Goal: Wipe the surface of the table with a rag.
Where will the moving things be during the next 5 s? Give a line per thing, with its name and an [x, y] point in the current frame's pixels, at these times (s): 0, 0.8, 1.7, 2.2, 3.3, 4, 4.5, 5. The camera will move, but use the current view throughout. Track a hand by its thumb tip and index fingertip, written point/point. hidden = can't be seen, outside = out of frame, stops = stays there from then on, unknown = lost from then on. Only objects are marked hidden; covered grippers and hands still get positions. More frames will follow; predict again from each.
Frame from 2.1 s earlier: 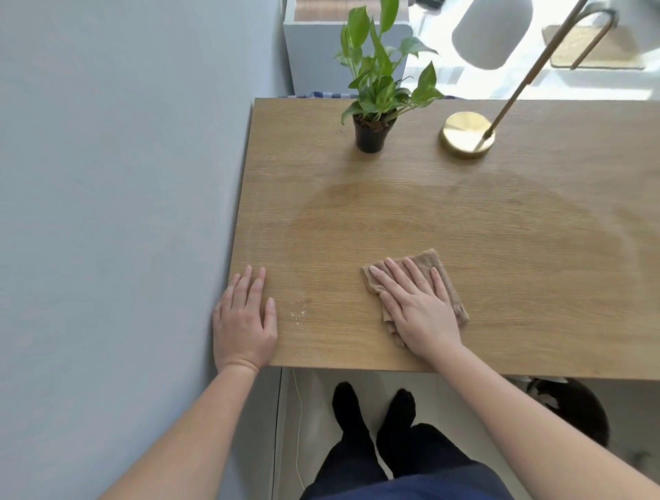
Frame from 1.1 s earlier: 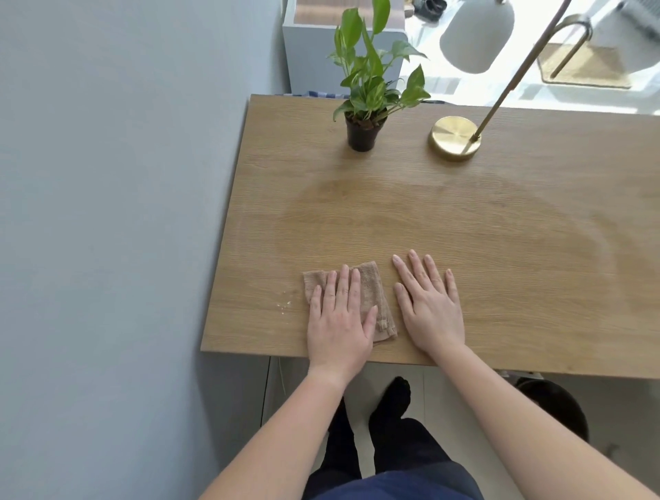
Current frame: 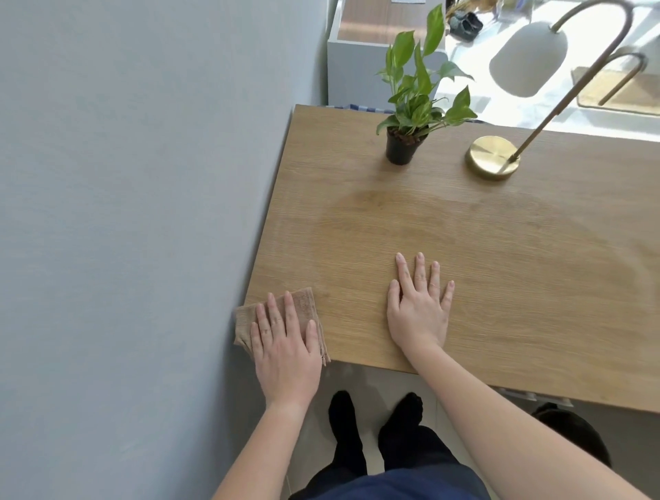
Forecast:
tan folded rag: [283, 328] [272, 321] [263, 303] [289, 288] [284, 228] [301, 232] [332, 191] [319, 196]
left hand: [310, 324]/[280, 298] [296, 317]/[282, 287] [282, 295]/[269, 268] [312, 283]/[301, 253] [305, 212]/[286, 192] [328, 233]/[304, 203] [354, 186]/[337, 165] [339, 190]/[321, 170]
right hand: [398, 282]/[406, 255] [398, 282]/[405, 254] [410, 280]/[410, 252] [412, 279]/[411, 251] [413, 277]/[408, 251] [412, 275]/[410, 247] [443, 254]/[445, 226] [440, 252]/[443, 223]

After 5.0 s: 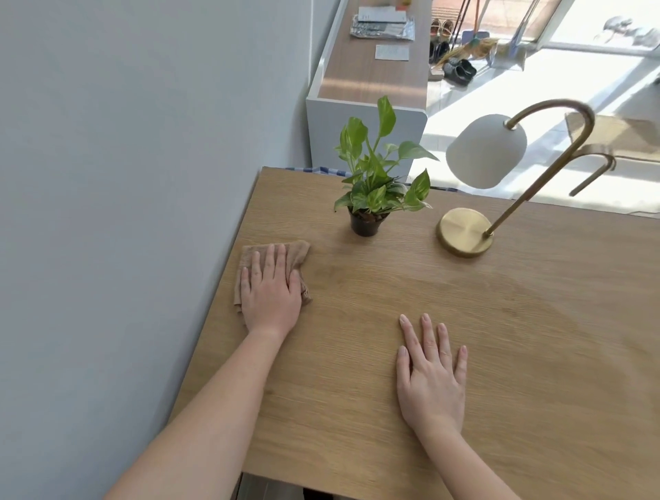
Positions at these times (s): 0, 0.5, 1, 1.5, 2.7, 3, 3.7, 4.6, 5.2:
tan folded rag: [271, 274] [306, 274] [301, 260] [338, 283] [427, 298] [491, 320] outside outside [489, 444]
left hand: [293, 269]/[276, 245] [328, 273]/[319, 245] [322, 251]/[305, 226] [299, 283]/[299, 273] [361, 330]/[342, 299] [427, 344]/[409, 311] [436, 349]/[417, 315] [413, 370]/[401, 335] [331, 377]/[321, 343]
right hand: [400, 346]/[403, 313] [402, 343]/[405, 311] [406, 347]/[409, 314] [407, 343]/[407, 315] [408, 291]/[415, 262] [474, 314]/[479, 283] [637, 356]/[645, 330] [640, 485]/outside [464, 442]/[474, 401]

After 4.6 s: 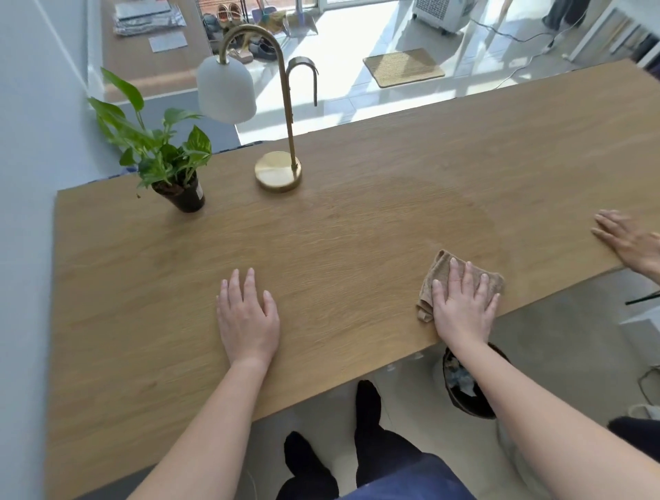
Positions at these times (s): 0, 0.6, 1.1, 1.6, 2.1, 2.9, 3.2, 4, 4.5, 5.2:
tan folded rag: [459, 289] [339, 311] [454, 265] [498, 232] [386, 194] [288, 282] [348, 283] [248, 360] [279, 324] [265, 361]
left hand: [265, 293]/[247, 273] [198, 338]/[178, 317] [293, 291]/[278, 266] [316, 274]/[302, 250] [252, 299]/[238, 280] [143, 385]/[120, 365] [139, 385]/[118, 365] [85, 447]/[66, 421] [127, 418]/[103, 393] [133, 416]/[107, 392]
right hand: [437, 282]/[458, 262] [319, 322]/[315, 289] [427, 256]/[439, 235] [478, 219]/[492, 210] [362, 186]/[369, 169] [251, 294]/[246, 265] [313, 292]/[310, 264] [199, 381]/[198, 344] [230, 335]/[241, 299] [216, 385]/[220, 343]

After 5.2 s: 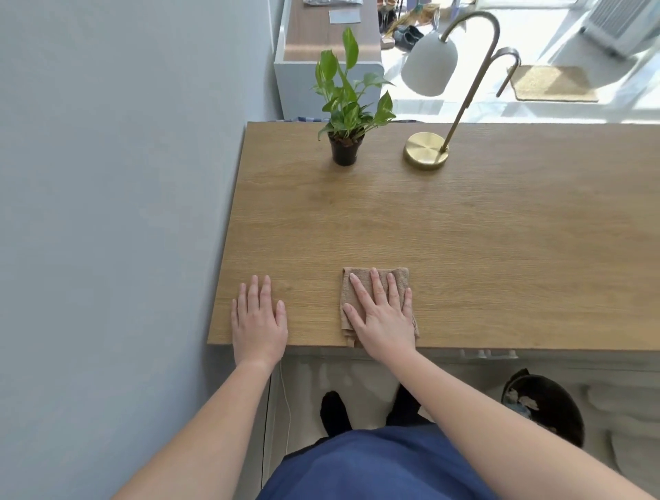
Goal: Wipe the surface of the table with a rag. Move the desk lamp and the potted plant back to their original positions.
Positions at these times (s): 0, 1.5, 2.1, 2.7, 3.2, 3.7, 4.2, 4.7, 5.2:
brass desk lamp with white shade: [469, 98] [469, 98] [473, 86] [474, 83] [476, 102] [480, 139] [499, 162] [505, 170] [493, 176]
left hand: [279, 302]/[263, 279] [459, 43]/[443, 32] [471, 22]/[467, 8] [462, 24]/[467, 8] [461, 43]/[467, 26] [454, 87]/[464, 68] [472, 119]/[479, 98] [485, 129]/[495, 108] [477, 99]/[473, 96]
right hand: [348, 302]/[356, 273] [487, 120]/[487, 119] [458, 125]/[462, 120] [453, 130]/[450, 139] [451, 152]/[451, 162] [450, 186]/[454, 198] [465, 207]/[463, 217] [466, 211]/[462, 219] [468, 213]/[476, 225]

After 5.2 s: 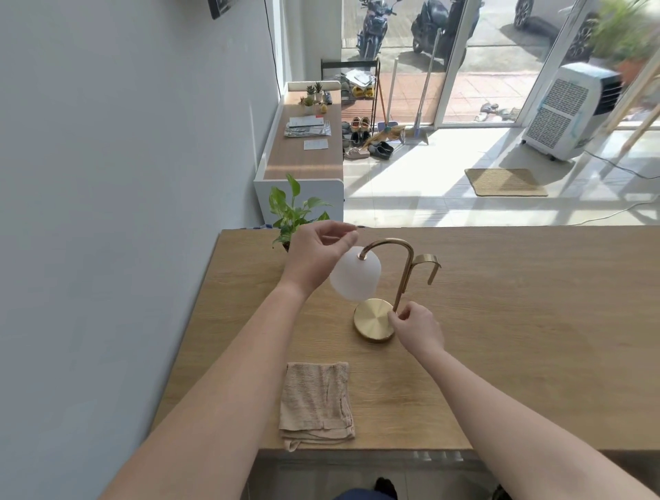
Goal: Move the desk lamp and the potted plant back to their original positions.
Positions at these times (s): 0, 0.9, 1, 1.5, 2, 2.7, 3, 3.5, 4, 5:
leafy plant in black pot: [294, 220] [294, 220] [294, 220] [294, 220] [292, 225] [289, 244] [293, 253] [294, 277] [297, 281] [298, 289]
left hand: [355, 236]/[355, 232] [256, 250]/[268, 255] [258, 245]/[272, 251] [264, 232]/[277, 241] [265, 228]/[279, 239] [264, 252]/[282, 258] [265, 256]/[284, 264] [266, 284]/[283, 288] [269, 286]/[285, 292] [278, 360]/[278, 349]
right hand: [390, 311]/[399, 322] [311, 281]/[313, 262] [307, 274]/[311, 254] [312, 245]/[314, 243] [317, 245]/[312, 245] [304, 259]/[307, 263] [313, 272]/[312, 271] [320, 298]/[311, 293] [317, 302]/[318, 298] [342, 353]/[337, 348]

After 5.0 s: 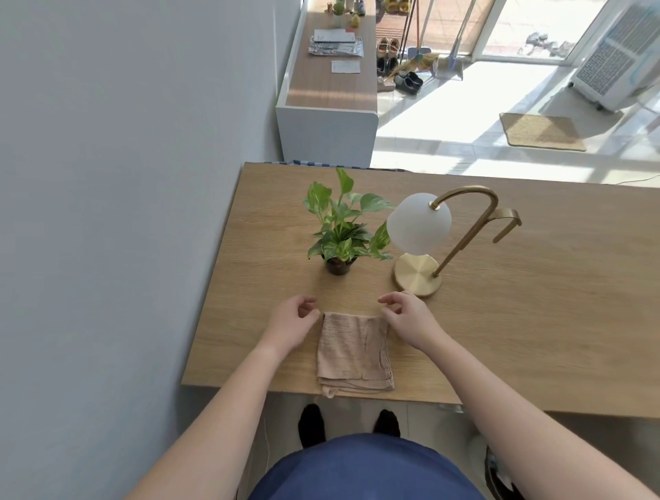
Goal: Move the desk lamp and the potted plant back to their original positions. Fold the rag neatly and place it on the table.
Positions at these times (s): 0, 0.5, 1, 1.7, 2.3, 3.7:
tan folded rag: [355, 353] [356, 355] [355, 354] [471, 374] [479, 365] [477, 354]
left hand: [318, 310]/[316, 299] [334, 322]/[333, 314] [335, 320]/[333, 317] [453, 347]/[448, 343] [460, 329]/[462, 326] [465, 361]/[453, 323]
right hand: [384, 308]/[378, 303] [373, 324]/[377, 319] [383, 327]/[385, 326] [514, 352]/[512, 348] [514, 332]/[510, 330] [485, 362]/[488, 330]

